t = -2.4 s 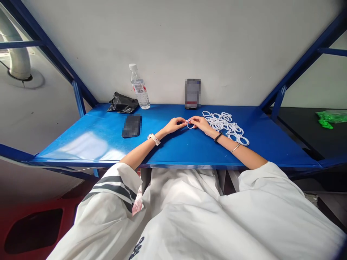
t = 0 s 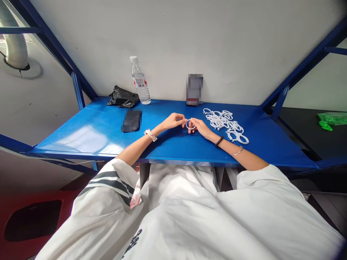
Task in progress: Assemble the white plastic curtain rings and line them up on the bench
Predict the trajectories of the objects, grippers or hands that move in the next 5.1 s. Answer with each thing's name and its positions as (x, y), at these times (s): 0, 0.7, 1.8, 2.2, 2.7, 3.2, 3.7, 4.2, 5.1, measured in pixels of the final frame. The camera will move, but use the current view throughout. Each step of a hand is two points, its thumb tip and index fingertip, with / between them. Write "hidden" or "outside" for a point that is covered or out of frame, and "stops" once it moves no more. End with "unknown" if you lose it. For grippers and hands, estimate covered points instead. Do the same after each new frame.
left hand: (190, 120)/(184, 126) (190, 121)/(187, 123) (189, 127)/(185, 128) (190, 125)/(184, 128) (189, 129)/(185, 131) (189, 125)/(184, 128) (190, 131)/(186, 132) (190, 131)/(191, 135) (188, 135)/(187, 136)
right hand: (189, 116)/(190, 126) (189, 118)/(191, 128) (187, 121)/(188, 127) (191, 118)/(189, 121) (190, 124)/(193, 134) (188, 124)/(188, 123) (191, 118)/(187, 118) (192, 118)/(186, 120) (192, 121)/(192, 127)

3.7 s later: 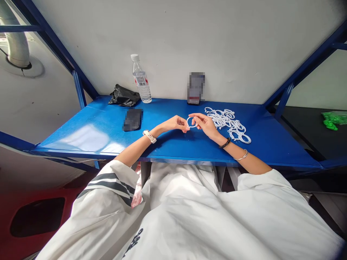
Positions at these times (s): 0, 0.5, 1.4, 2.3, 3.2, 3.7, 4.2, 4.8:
left hand: (191, 130)/(187, 132) (191, 130)/(192, 134) (190, 134)/(188, 135) (190, 135)/(188, 136) (192, 130)/(187, 131) (192, 127)/(185, 128) (190, 123)/(189, 128) (190, 129)/(190, 131)
right hand: (193, 117)/(188, 117) (194, 117)/(187, 119) (193, 120)/(194, 126) (193, 120)/(195, 127) (196, 115)/(194, 120) (190, 120)/(190, 119) (193, 119)/(192, 113) (193, 122)/(187, 114)

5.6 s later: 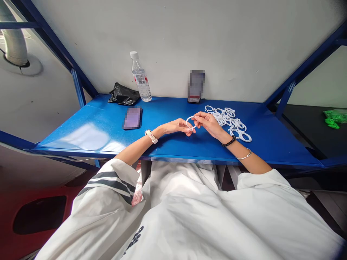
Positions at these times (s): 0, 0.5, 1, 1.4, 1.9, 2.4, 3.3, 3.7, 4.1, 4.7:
left hand: (191, 131)/(193, 133) (192, 132)/(190, 135) (193, 131)/(190, 135) (191, 121)/(188, 126) (191, 116)/(189, 119) (192, 119)/(187, 122) (193, 120)/(189, 122) (193, 121)/(189, 123) (193, 121)/(189, 124) (194, 124)/(189, 126)
right hand: (194, 117)/(192, 119) (194, 119)/(194, 122) (194, 118)/(197, 123) (196, 115)/(199, 120) (191, 122)/(190, 115) (188, 127)/(189, 122) (187, 129)/(190, 121) (187, 130)/(189, 123) (188, 126)/(190, 123) (192, 124)/(192, 125)

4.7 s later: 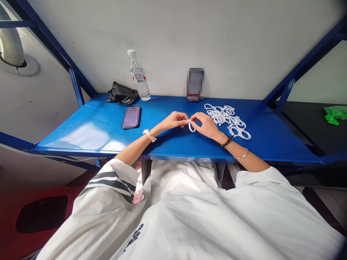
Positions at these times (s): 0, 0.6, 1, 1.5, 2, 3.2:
left hand: (193, 122)/(188, 125) (193, 123)/(188, 125) (193, 123)/(188, 125) (193, 131)/(192, 123) (194, 129)/(189, 125) (194, 127)/(188, 125)

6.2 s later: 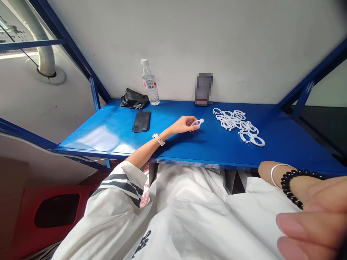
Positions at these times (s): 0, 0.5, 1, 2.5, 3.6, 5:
white plastic curtain ring: (196, 123) (197, 123) (197, 122) (191, 139) (195, 140) (195, 141)
left hand: (203, 128)/(198, 127) (202, 127)/(198, 126) (201, 127)/(197, 126) (195, 144)/(190, 137) (191, 144)/(191, 143) (192, 145)/(192, 142)

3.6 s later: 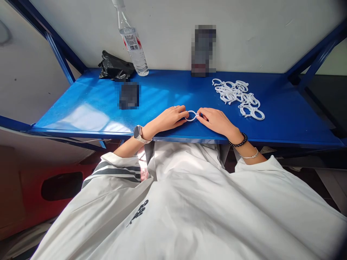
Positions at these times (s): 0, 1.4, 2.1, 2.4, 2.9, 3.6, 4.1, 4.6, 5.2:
left hand: (186, 119)/(186, 119) (188, 121)/(188, 118) (187, 121)/(187, 119) (188, 121)/(186, 119) (189, 116)/(184, 119) (188, 117)/(181, 120) (192, 127)/(184, 119) stops

